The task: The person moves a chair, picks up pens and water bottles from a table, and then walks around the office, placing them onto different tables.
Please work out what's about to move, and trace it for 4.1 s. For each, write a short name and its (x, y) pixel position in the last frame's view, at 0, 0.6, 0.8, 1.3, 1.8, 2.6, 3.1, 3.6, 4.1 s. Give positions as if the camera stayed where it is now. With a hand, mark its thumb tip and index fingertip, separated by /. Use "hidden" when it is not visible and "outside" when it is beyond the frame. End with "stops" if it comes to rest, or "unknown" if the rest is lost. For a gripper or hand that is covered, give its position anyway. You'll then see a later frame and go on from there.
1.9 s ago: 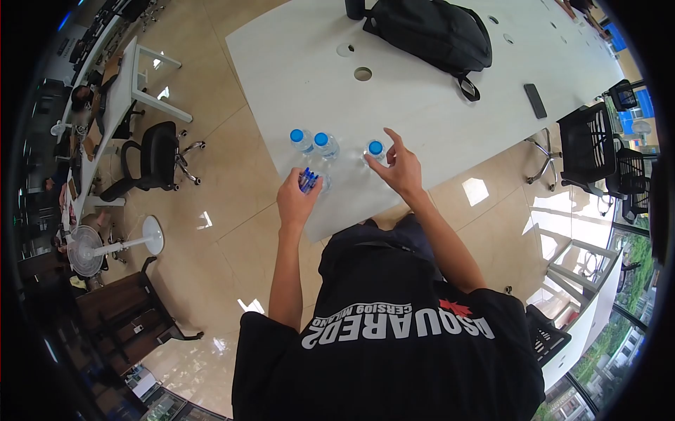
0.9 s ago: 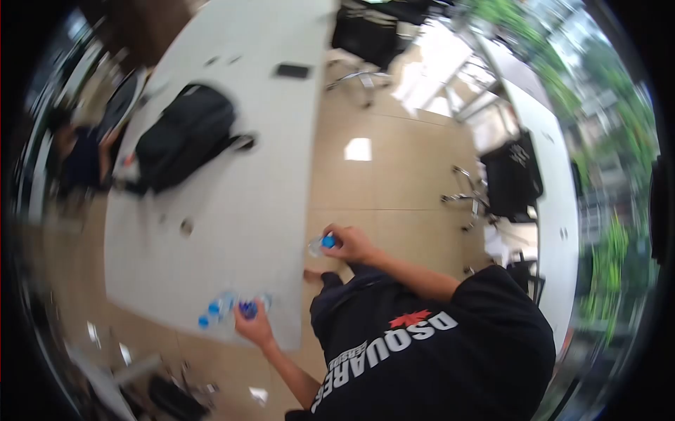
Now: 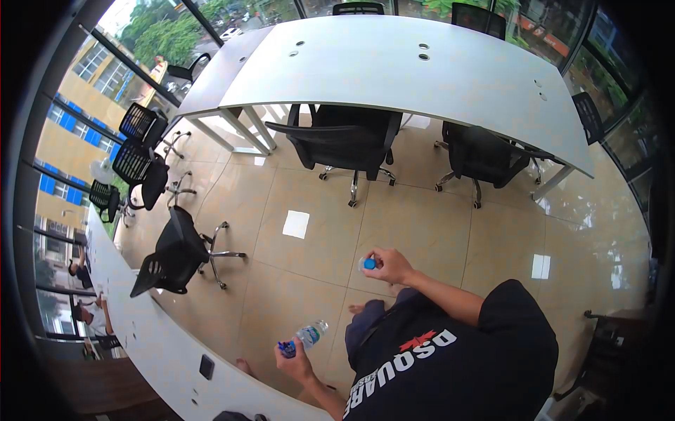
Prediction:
water bottle with blue cap: (310, 335) (252, 226) (233, 201) (223, 162) (264, 83) (293, 68) stops
water bottle with blue cap: (369, 264) (392, 157) (368, 101) (303, 65) (308, 73) (296, 73) (292, 69) (285, 70) (283, 74)
water bottle with blue cap: hidden (397, 188) (370, 128) (304, 77) hidden hidden hidden (274, 76) (272, 80)
bunch of blue pens: (287, 348) (229, 225) (210, 198) (203, 149) (250, 69) (287, 53) (269, 61) (272, 76) (307, 74)
left hand: (295, 338)/(291, 345) (239, 219)/(233, 225) (221, 192)/(217, 197) (214, 144)/(210, 148) (257, 71)/(251, 73) (293, 54)/(285, 57) (273, 53)/(275, 57) (277, 70)/(279, 74) (304, 74)/(305, 74)
right hand: (366, 272)/(372, 261) (396, 149)/(405, 149) (373, 92)/(383, 95) (307, 56)/(315, 58) (308, 72)/(315, 73) (294, 73)/(300, 76) (291, 69)/(297, 71) (284, 69)/(290, 71) (281, 74)/(286, 76)

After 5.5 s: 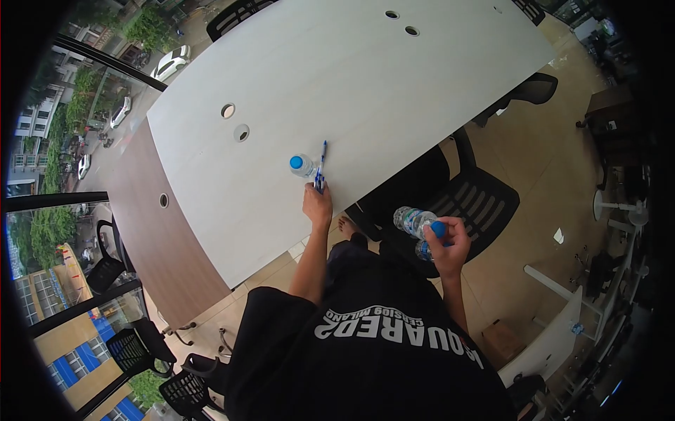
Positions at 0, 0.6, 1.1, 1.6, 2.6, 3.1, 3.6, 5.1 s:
water bottle with blue cap: (417, 222) (415, 223) (440, 215) (550, 260) (588, 237) (575, 127) (525, 68) (485, 52)
water bottle with blue cap: (425, 250) (424, 251) (447, 245) (559, 287) (593, 186) (597, 156) (595, 121) hidden
bunch of blue pens: (320, 183) (323, 180) (320, 194) (483, 199) (596, 222) (582, 125) (538, 69) (491, 48)
left hand: (325, 185)/(314, 186) (329, 178)/(321, 185) (331, 190)/(328, 201) (494, 205)/(483, 217) (594, 231)/(598, 222) (590, 134)/(582, 117) (544, 70)/(536, 68) (498, 44)/(486, 44)
right hand: (428, 228)/(439, 223) (426, 230)/(438, 225) (460, 223)/(470, 218) (571, 276)/(575, 274) (597, 231)/(599, 228) (599, 143)/(596, 136) (596, 104)/(594, 102) (569, 147)/(569, 148)

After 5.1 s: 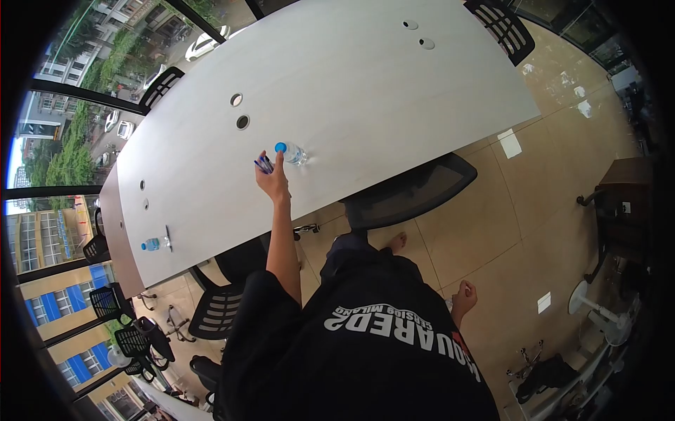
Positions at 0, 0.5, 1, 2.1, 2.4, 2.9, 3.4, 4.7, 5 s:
bunch of blue pens: (264, 164) (267, 150) (269, 148) (316, 171) (324, 158) (328, 136) (331, 134) (316, 165) (316, 165)
black pen: hidden hidden hidden (319, 179) (327, 164) (328, 156) hidden (308, 145) (305, 145)
left hand: (283, 151)/(269, 152) (281, 146)/(269, 157) (282, 144)/(276, 153) (311, 148)/(320, 150) (334, 144)/(336, 148) (331, 136)/(325, 140) (336, 137)/(327, 136) (318, 169)/(313, 162) (318, 169)/(313, 160)
right hand: (464, 281)/(464, 283) (456, 292)/(456, 293) (454, 292)/(454, 293) (455, 287)/(455, 288) (454, 290)/(454, 291) (441, 303)/(445, 302) (447, 293)/(448, 294) (451, 287)/(451, 289) (454, 290)/(454, 292)

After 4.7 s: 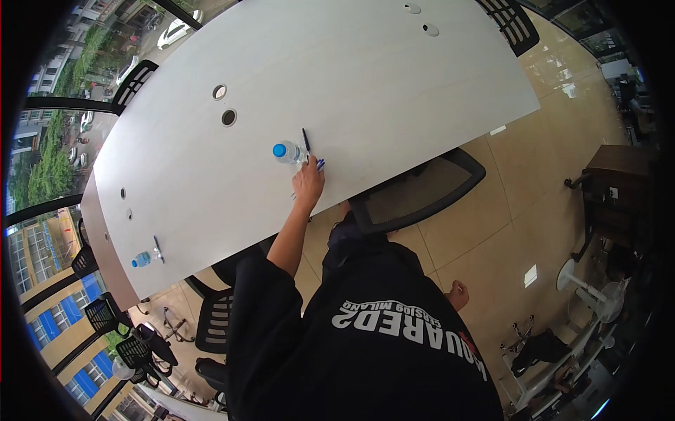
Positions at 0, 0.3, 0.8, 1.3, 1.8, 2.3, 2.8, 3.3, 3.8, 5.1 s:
water bottle with blue cap: hidden hidden (465, 296) (546, 248) (570, 173) (523, 63) (514, 47) (506, 45) (499, 46) (498, 47)
bunch of blue pens: (317, 165) (318, 166) (429, 176) (566, 232) (584, 155) (534, 56) (523, 35) (516, 33) (508, 32) (559, 21)
left hand: (320, 170)/(314, 163) (320, 170)/(314, 160) (439, 179)/(434, 170) (569, 242)/(567, 236) (590, 172)/(585, 163) (543, 69)/(535, 54) (530, 42)/(521, 36) (521, 39)/(515, 35) (512, 33)/(507, 36) (555, 14)/(558, 20)
right hand: (456, 281)/(456, 283) (460, 284)/(459, 285) (488, 275)/(486, 276) (581, 258)/(578, 251) (603, 167)/(597, 161) (592, 128)/(588, 125) (604, 119)/(600, 116) (599, 99)/(594, 97) (581, 47)/(576, 46) (555, 12)/(550, 13)

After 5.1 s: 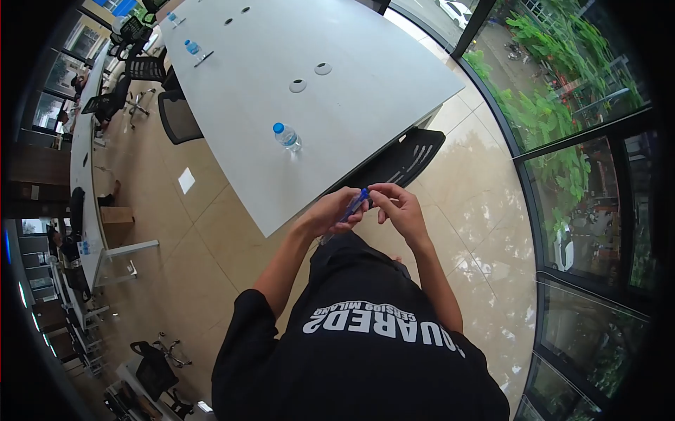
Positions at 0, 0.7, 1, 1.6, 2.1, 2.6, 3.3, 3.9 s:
bunch of blue pens: (354, 205) (307, 177) (256, 147) (272, 128) (265, 133) (263, 134) (290, 316) (256, 331)
translucent blue pen: hidden (315, 179) (329, 134) (304, 142) (292, 143) (294, 144) stops
left hand: (361, 190)/(364, 210) (304, 161)/(312, 174) (264, 143)/(268, 152) (286, 126)/(273, 135) (277, 130)/(265, 139) (276, 130)/(263, 138) (295, 312)/(299, 316) (251, 327)/(263, 327)
right hand: (375, 195)/(371, 190) (314, 163)/(320, 168) (343, 127)/(345, 130) (316, 147)/(318, 142) (305, 149)/(302, 143) (306, 151)/(305, 143) (315, 157)/(320, 155) (264, 228)/(270, 224)

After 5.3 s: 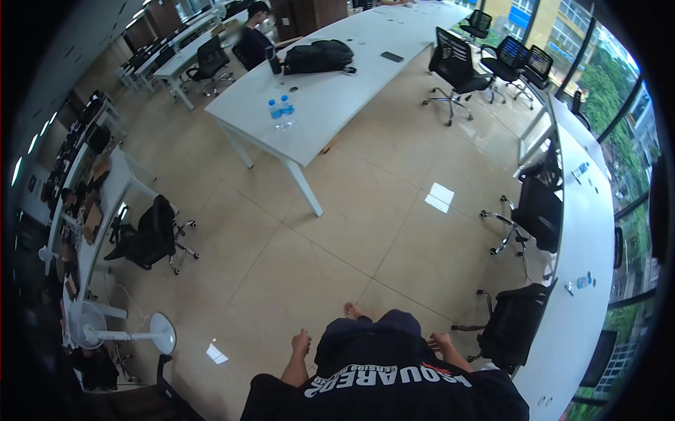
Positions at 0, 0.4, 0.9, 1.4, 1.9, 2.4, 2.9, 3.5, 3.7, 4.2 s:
water bottle with blue cap: (275, 113) (275, 113) (275, 113) (274, 108) (279, 114) (337, 190) (375, 308) (413, 398) outside hidden
water bottle with blue cap: (288, 108) (288, 108) (288, 108) (286, 106) (305, 136) (332, 326) (245, 382) outside outside outside
bunch of blue pens: (303, 333) (296, 236) (252, 152) (261, 106) (269, 115) (314, 180) (373, 300) (417, 400) outside outside
left hand: (305, 329)/(311, 340) (296, 235)/(301, 244) (257, 144)/(259, 149) (270, 95)/(272, 97) (283, 103)/(284, 104) (339, 173)/(341, 174) (382, 318)/(384, 312) (411, 409)/(414, 405) outside outside
right hand: (432, 335)/(430, 337) (410, 257)/(409, 260) (310, 110)/(312, 110) (284, 84)/(284, 94) (306, 125)/(304, 129) (331, 333)/(329, 328) (240, 396)/(245, 392) (266, 398)/(273, 393) outside outside

